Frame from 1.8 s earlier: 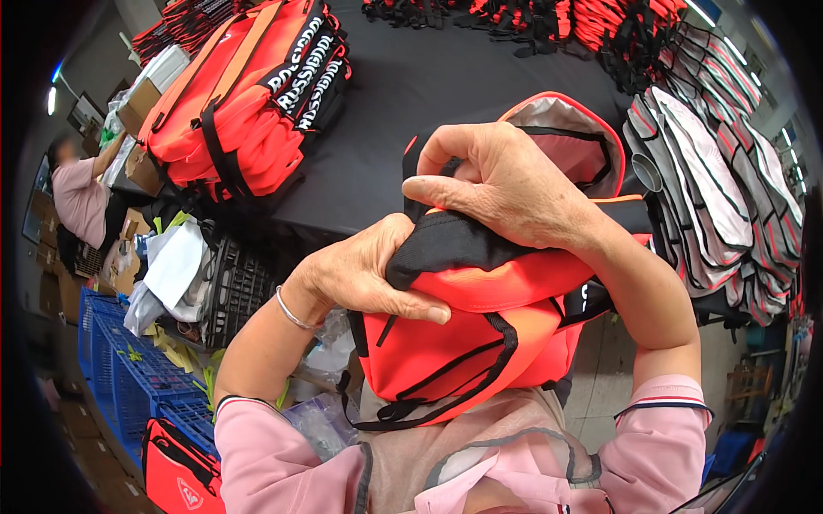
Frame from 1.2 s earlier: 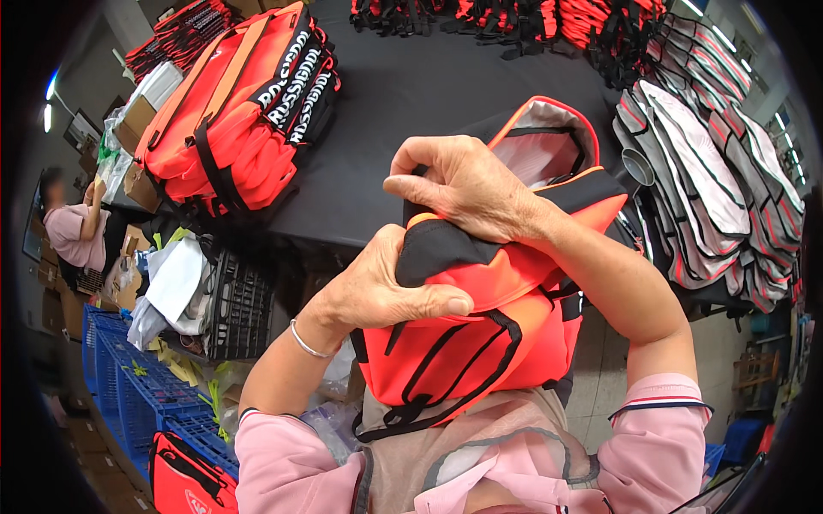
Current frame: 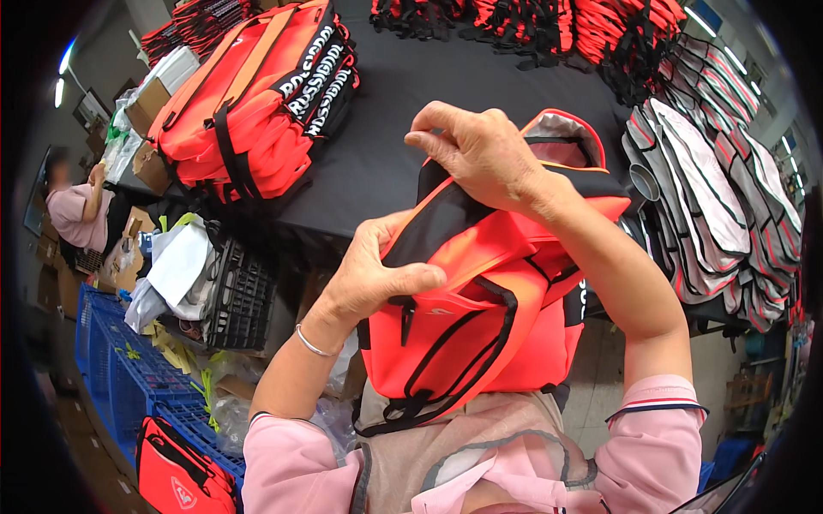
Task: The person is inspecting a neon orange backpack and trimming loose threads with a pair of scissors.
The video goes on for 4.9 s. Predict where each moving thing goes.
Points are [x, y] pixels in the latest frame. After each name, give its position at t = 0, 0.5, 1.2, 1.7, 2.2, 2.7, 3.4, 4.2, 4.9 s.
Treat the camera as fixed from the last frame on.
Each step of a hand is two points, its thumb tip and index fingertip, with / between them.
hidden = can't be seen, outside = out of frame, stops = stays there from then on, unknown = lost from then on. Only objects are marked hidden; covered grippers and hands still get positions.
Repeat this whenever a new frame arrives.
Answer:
neon orange backpack: [482, 285] [479, 279] [461, 270] [472, 255] [472, 262] [490, 249] [461, 268] [483, 287] [466, 276]
small black scissors (thread snips): hidden [631, 233] [631, 233] [631, 233] [631, 233] [631, 233] [631, 233] [625, 249] [528, 153]
left hand: [449, 274]/[453, 226] [441, 257]/[447, 233] [400, 258]/[402, 174] [374, 212]/[371, 216] [366, 238]/[349, 239] [401, 93]/[398, 95] [414, 121]/[406, 109] [501, 221]/[501, 190] [481, 191]/[476, 177]
right hand: [413, 139]/[422, 134] [409, 155]/[416, 149] [428, 199]/[448, 176] [518, 67]/[521, 50] [523, 195]/[539, 158] [484, 97]/[490, 96] [496, 123]/[503, 115] [627, 266]/[631, 245] [515, 167]/[526, 148]

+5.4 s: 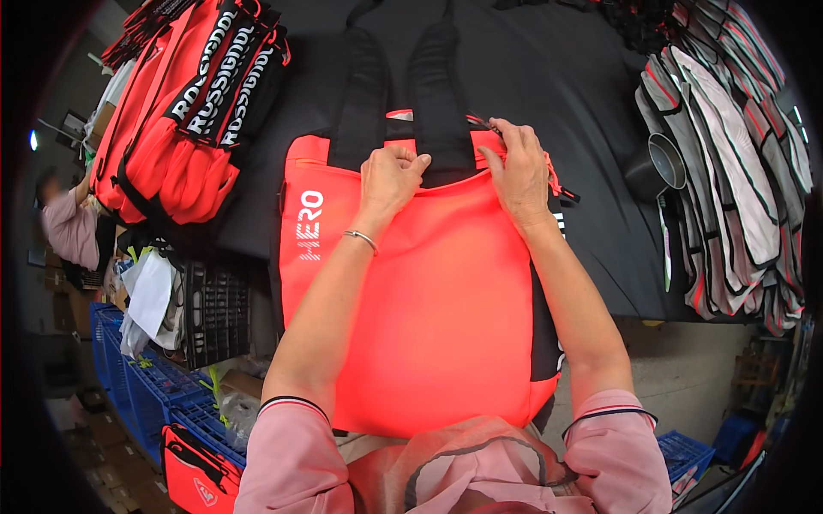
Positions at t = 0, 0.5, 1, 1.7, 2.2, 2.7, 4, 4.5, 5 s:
neon orange backpack: [418, 289] [421, 279] [420, 277] stops
small black scissors (thread snips): [490, 126] [456, 126] [455, 149] [464, 143] [453, 147] [456, 146] [462, 142] [464, 146] [468, 140]
left hand: [422, 157]/[414, 167] [427, 149]/[432, 158] [431, 152]/[437, 158] [431, 154]/[431, 164] [432, 152]/[435, 161] [433, 154]/[433, 161] [426, 137]/[433, 162] stops
right hand: [487, 146]/[497, 125] [465, 136]/[467, 113] [466, 156]/[465, 137] [472, 150]/[473, 132] [465, 152]/[465, 135] [466, 152]/[468, 136] [468, 149]/[477, 136] stops

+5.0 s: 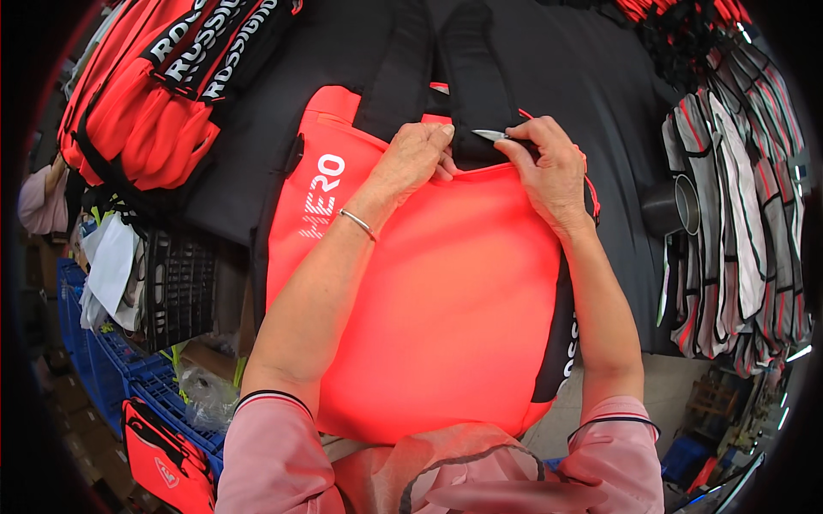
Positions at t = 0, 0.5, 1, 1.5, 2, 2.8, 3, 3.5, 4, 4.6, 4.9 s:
neon orange backpack: [418, 276] [418, 274] [418, 275] [421, 272] [428, 290] [432, 290] [434, 287] [434, 287] [433, 288] [425, 288] [423, 289]
small black scissors (thread snips): [499, 136] [485, 137] [485, 135] [551, 107] [552, 151] [552, 162] [548, 164] [518, 176] [513, 178] [497, 129] [506, 136]
left hand: [453, 121]/[452, 151] [461, 113]/[459, 144] [455, 113]/[454, 142] [448, 116]/[445, 123] [492, 234]/[494, 207] [496, 187]/[489, 184] [486, 183]/[478, 182] [481, 182]/[473, 183] [481, 182]/[472, 183] [489, 231]/[490, 214] [448, 177]/[448, 170]
right hand: [499, 145]/[512, 138] [496, 145]/[508, 134] [493, 142]/[507, 135] [536, 115]/[551, 111] [525, 170]/[555, 158] [532, 188]/[552, 165] [530, 184]/[552, 162] [525, 181]/[538, 167] [522, 182]/[532, 169] [497, 137]/[523, 112] [512, 142]/[524, 121]

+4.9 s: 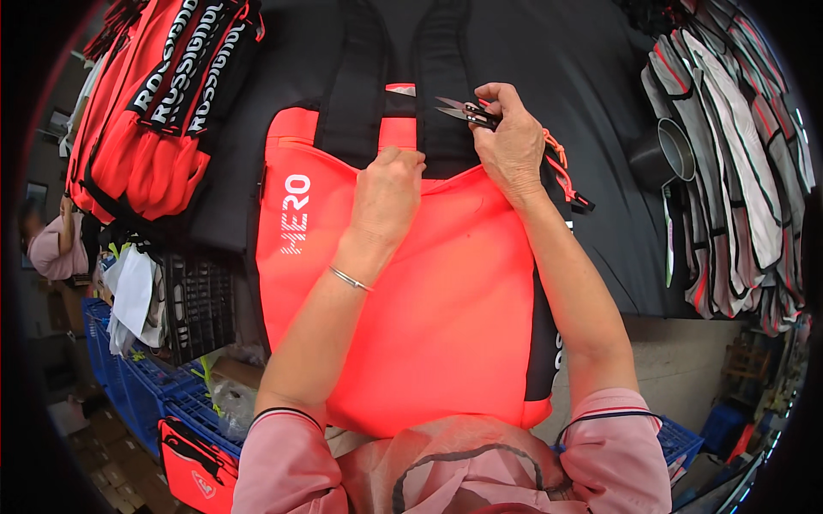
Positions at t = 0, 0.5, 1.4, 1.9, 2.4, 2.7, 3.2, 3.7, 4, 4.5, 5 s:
small black scissors (thread snips): [468, 112] [461, 116] [459, 117] [455, 133] [441, 148] [442, 149] [444, 148] [443, 145] [438, 149] [460, 97] [455, 142]
left hand: [417, 162]/[416, 156] [411, 145]/[405, 145] [408, 153]/[407, 145] [426, 192]/[395, 165] [431, 190]/[401, 170] [432, 191]/[402, 172] [434, 190]/[401, 175] [434, 189]/[405, 189] [443, 203]/[427, 211] [421, 186]/[406, 169] [414, 164]/[406, 166]
right hand: [475, 117]/[483, 94] [470, 116]/[479, 98] [470, 121]/[476, 100] [452, 144]/[465, 123] [444, 157]/[456, 136] [446, 158]/[458, 135] [448, 156]/[459, 135] [447, 154]/[456, 132] [440, 160]/[453, 134] [445, 99]/[462, 113] [449, 151]/[476, 140]

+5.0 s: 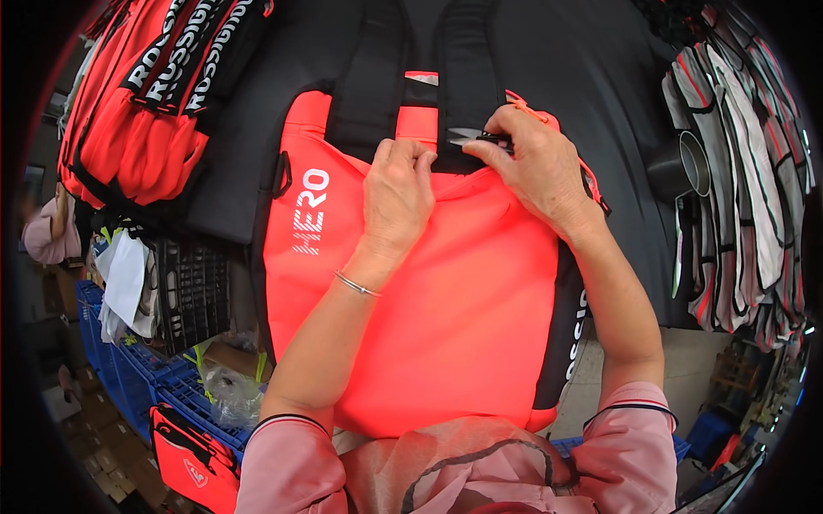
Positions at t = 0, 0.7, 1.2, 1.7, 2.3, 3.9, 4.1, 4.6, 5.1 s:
neon orange backpack: [418, 272] [420, 274] [419, 275] [414, 272] [413, 273] [411, 276] [410, 277] [405, 280] [405, 284]
small black scissors (thread snips): [477, 136] [460, 153] [519, 96] [464, 109] [446, 114] [404, 152] [402, 153] [428, 120] [395, 190]
left hand: [430, 156]/[422, 157] [426, 156]/[419, 155] [487, 258]/[479, 250] [379, 141]/[378, 132] [380, 152]/[377, 150] [375, 147]/[369, 149] [372, 149]/[364, 152] [367, 195]/[355, 189] [312, 168]/[300, 149]
right hand: [471, 145]/[500, 136] [458, 160]/[476, 145] [480, 96]/[505, 90] [446, 99]/[455, 103] [437, 119]/[449, 113] [407, 160]/[423, 146] [403, 157]/[421, 146] [409, 131]/[442, 109] [374, 208]/[376, 194]

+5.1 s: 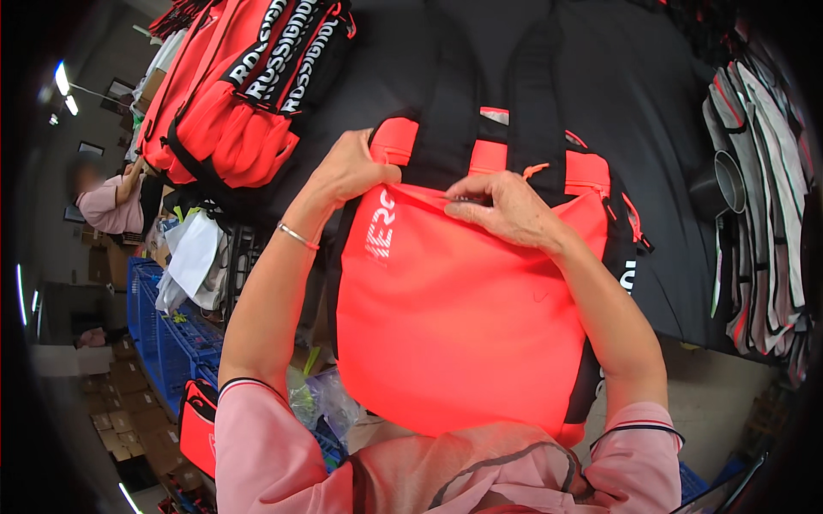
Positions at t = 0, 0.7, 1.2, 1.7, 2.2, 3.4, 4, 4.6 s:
neon orange backpack: [469, 283] [462, 323] [453, 316] [458, 310] [459, 311] [467, 287] [492, 294] [462, 302]
small black scissors (thread snips): [468, 199] [449, 237] [399, 246] [444, 217] [411, 224] [556, 153] [417, 317] [489, 201]
left hand: [397, 175]/[387, 159] [368, 256]/[380, 217] [367, 251]/[382, 213] [363, 255]/[378, 214] [366, 253]/[381, 212] [392, 314]/[372, 272] [403, 343]/[379, 294] [409, 332]/[374, 291]
right hand: [450, 212]/[451, 202] [434, 244]/[433, 221] [422, 230]/[400, 220] [436, 228]/[454, 206] [420, 231]/[431, 215] [538, 159]/[543, 140] [400, 306]/[419, 305] [474, 199]/[455, 153]

